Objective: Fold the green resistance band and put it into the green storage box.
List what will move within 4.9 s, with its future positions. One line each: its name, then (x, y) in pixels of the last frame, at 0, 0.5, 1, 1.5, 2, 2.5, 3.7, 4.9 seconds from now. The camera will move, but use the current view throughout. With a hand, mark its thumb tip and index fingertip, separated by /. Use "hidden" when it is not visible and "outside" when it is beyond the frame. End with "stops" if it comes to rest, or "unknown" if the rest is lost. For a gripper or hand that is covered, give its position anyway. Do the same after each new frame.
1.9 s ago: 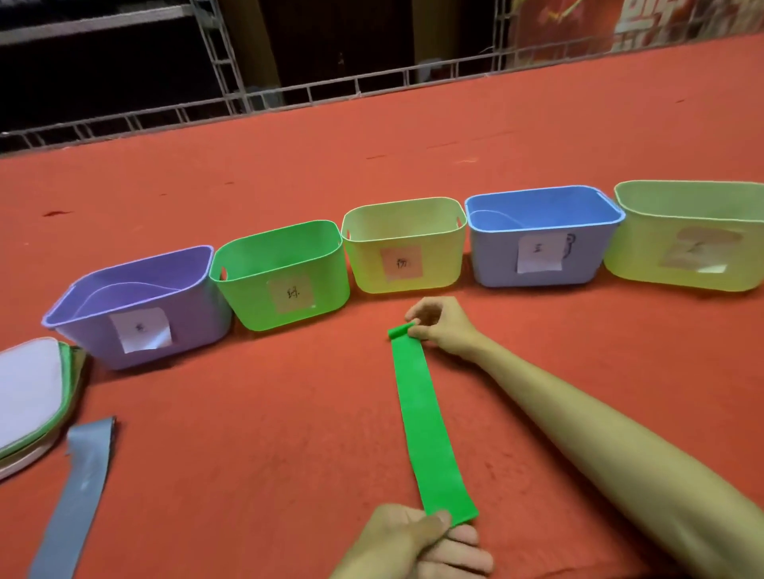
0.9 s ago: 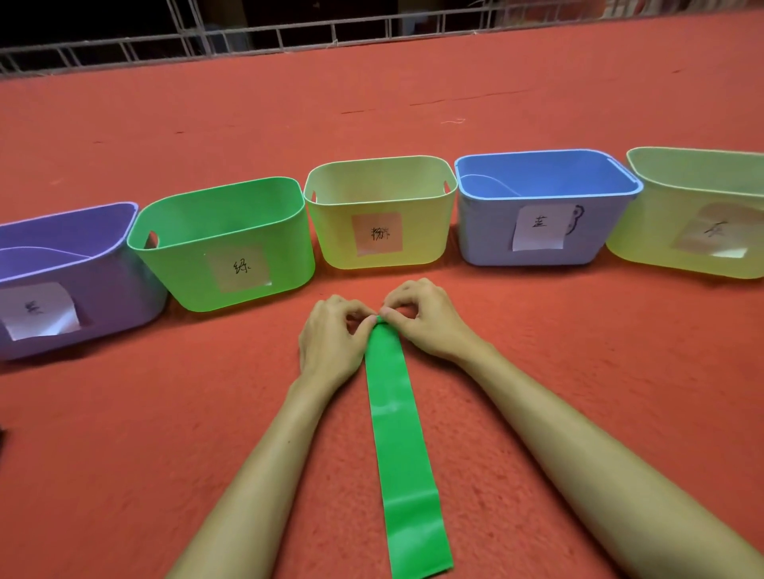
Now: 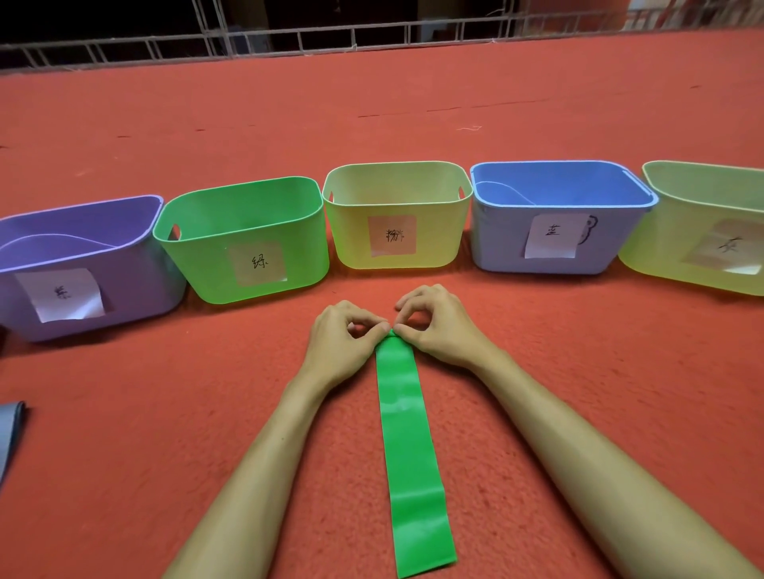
green resistance band: (409, 448) (410, 449) (408, 449) (403, 429) (403, 427) (403, 429) (402, 429) (398, 410)
left hand: (385, 326)/(388, 324) (386, 339)/(388, 333) (386, 336)/(390, 336) (383, 331)/(387, 325) (381, 333)/(383, 325) (383, 335)/(385, 329) (384, 342)/(386, 338) (381, 341)/(385, 334)
right hand: (396, 329)/(398, 329) (396, 333)/(396, 333) (394, 333)/(397, 334) (397, 331)/(398, 326) (395, 332)/(394, 328) (394, 325)/(396, 329) (391, 344)/(393, 337) (392, 334)/(393, 333)

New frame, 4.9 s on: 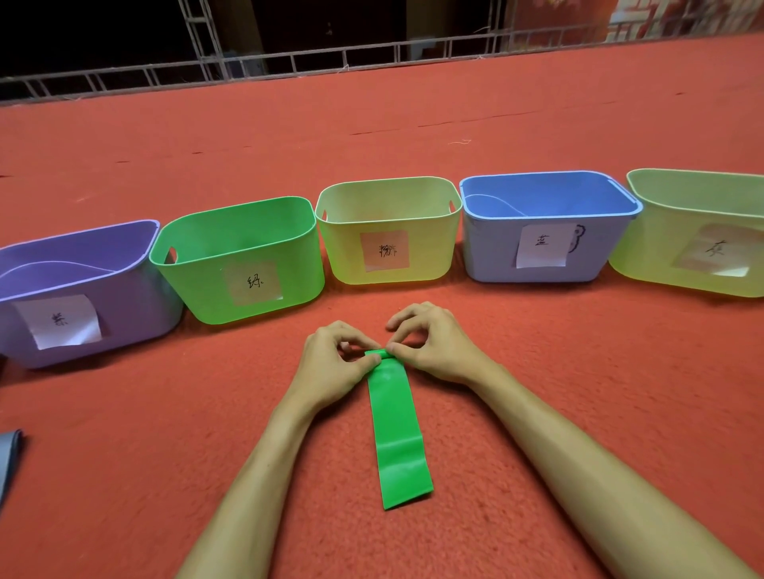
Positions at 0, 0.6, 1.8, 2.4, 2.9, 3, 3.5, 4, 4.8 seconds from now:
green resistance band: (396, 425) (394, 420) (391, 407) (392, 403) (382, 384) (382, 383) (385, 375) (383, 369) (385, 361)
left hand: (377, 356)/(380, 348) (380, 357)/(380, 347) (375, 354)/(378, 348) (376, 356)/(379, 347) (377, 349)/(376, 335) (376, 345)/(379, 337) (381, 337)/(379, 330) (374, 344)/(377, 331) (377, 336)/(378, 339)
right hand: (387, 348)/(388, 347) (389, 350)/(389, 350) (390, 352)/(392, 344) (389, 352)/(388, 347) (389, 340)/(384, 337) (391, 339)/(383, 335) (390, 329)/(386, 334) stops

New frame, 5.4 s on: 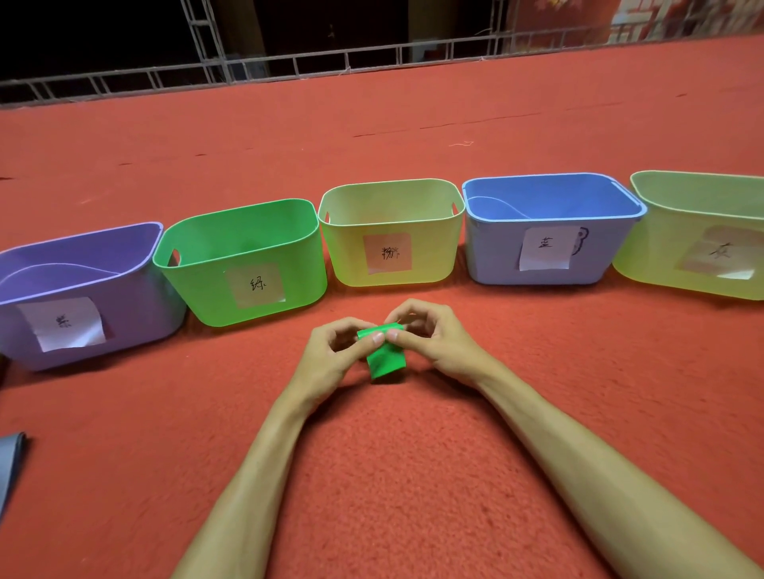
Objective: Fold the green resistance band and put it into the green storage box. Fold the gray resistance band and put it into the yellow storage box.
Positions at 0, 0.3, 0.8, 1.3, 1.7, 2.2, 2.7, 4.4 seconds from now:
green resistance band: (384, 353) (379, 342) (382, 331) (313, 276) (246, 209) (269, 244) hidden hidden
gray resistance band: (8, 467) (8, 467) (8, 467) (8, 467) (8, 467) (8, 467) (8, 467) (408, 431)
left hand: (385, 338)/(383, 335) (379, 341)/(379, 339) (373, 336)/(376, 335) (317, 294)/(302, 284) (252, 211)/(239, 214) (271, 261)/(264, 261) (232, 235)/(227, 237) (426, 528)/(392, 531)
right hand: (388, 334)/(388, 327) (382, 334)/(382, 321) (385, 337)/(381, 324) (321, 286)/(317, 270) (254, 212)/(256, 202) (280, 256)/(282, 244) (273, 242)/(276, 222) (403, 322)/(401, 311)

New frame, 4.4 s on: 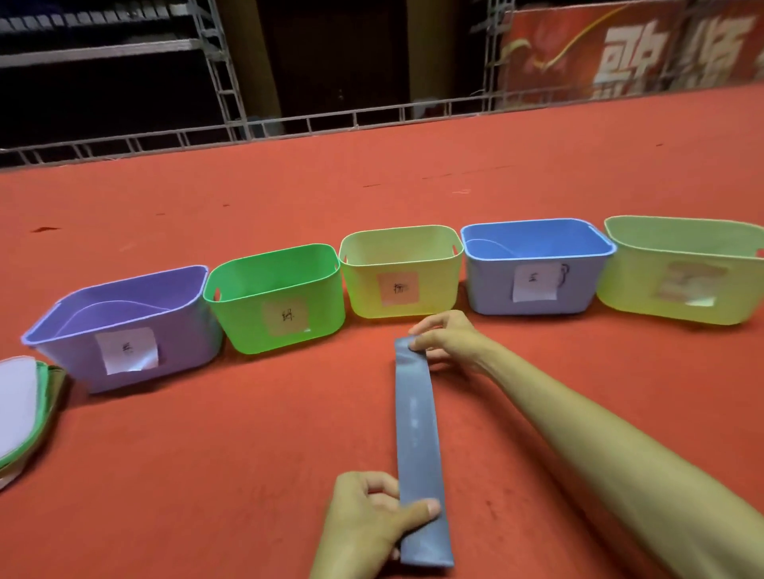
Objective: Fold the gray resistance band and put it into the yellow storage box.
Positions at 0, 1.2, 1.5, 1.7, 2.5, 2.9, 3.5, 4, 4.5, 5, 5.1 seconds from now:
gray resistance band: (419, 444) (415, 471) (415, 474) (416, 475) (418, 479) (417, 482) (417, 470) (414, 461) (412, 449) (412, 441) (411, 439)
left hand: (437, 515)/(408, 518) (401, 356)/(399, 341) (404, 352)/(401, 353) (407, 357)/(402, 356) (407, 363)/(403, 359) (407, 365)/(407, 362) (403, 368)/(404, 366) (398, 372)/(400, 362) (397, 367)/(402, 359) stops
right hand: (413, 346)/(411, 337) (414, 356)/(410, 353) (409, 356)/(408, 357) (411, 356)/(411, 356) (415, 361)/(412, 364) (410, 368)/(414, 367) (407, 370)/(411, 368) (405, 366)/(405, 363) (404, 354)/(405, 361) (405, 356)/(405, 353) (405, 351)/(403, 354)

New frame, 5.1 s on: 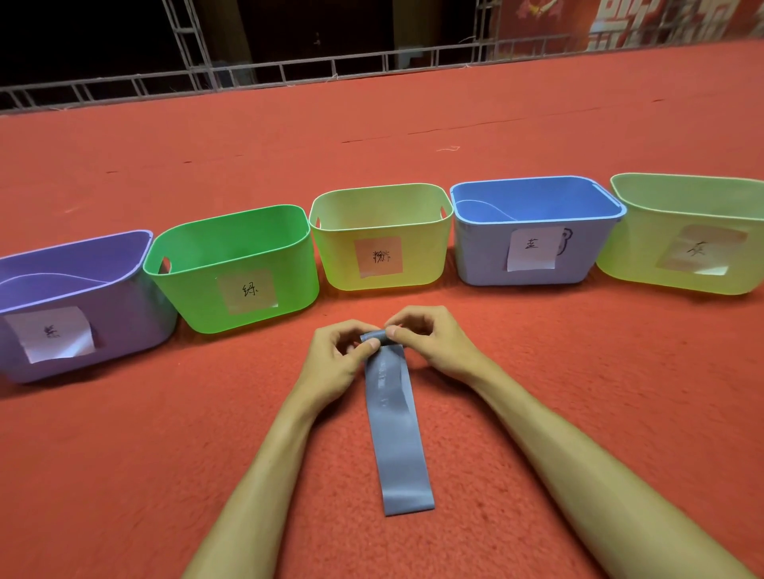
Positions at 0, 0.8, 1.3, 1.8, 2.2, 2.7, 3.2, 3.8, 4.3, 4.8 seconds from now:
gray resistance band: (394, 421) (392, 412) (390, 405) (389, 398) (387, 394) (387, 386) (383, 378) (381, 371) (384, 367) (382, 363)

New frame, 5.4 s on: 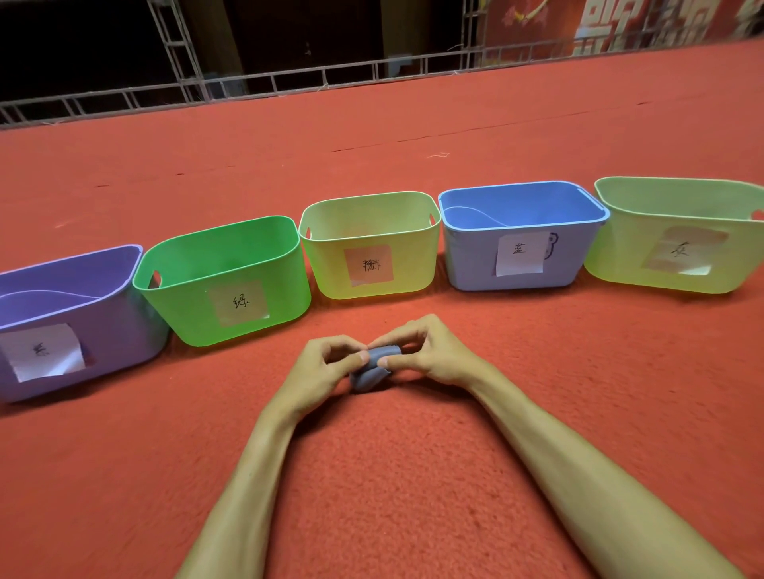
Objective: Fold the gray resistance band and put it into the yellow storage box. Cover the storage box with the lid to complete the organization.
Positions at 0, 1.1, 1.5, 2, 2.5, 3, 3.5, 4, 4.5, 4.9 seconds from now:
gray resistance band: (375, 367) (394, 385) (470, 314) (682, 149) (711, 184) (690, 221) (717, 215) (717, 215) hidden hidden
left hand: (369, 356)/(372, 358) (388, 391)/(376, 367) (460, 325)/(462, 312) (654, 168)/(646, 163) (697, 199)/(687, 193) (668, 228)/(661, 222) (670, 207)/(665, 210) (510, 203)/(478, 187) (58, 368)/(70, 341) outside
right hand: (384, 361)/(373, 345) (383, 400)/(376, 376) (471, 338)/(476, 303) (680, 167)/(683, 152) (708, 200)/(710, 186) (702, 225)/(712, 212) (712, 195)/(717, 178) (501, 205)/(509, 185) (112, 357)/(133, 346) outside

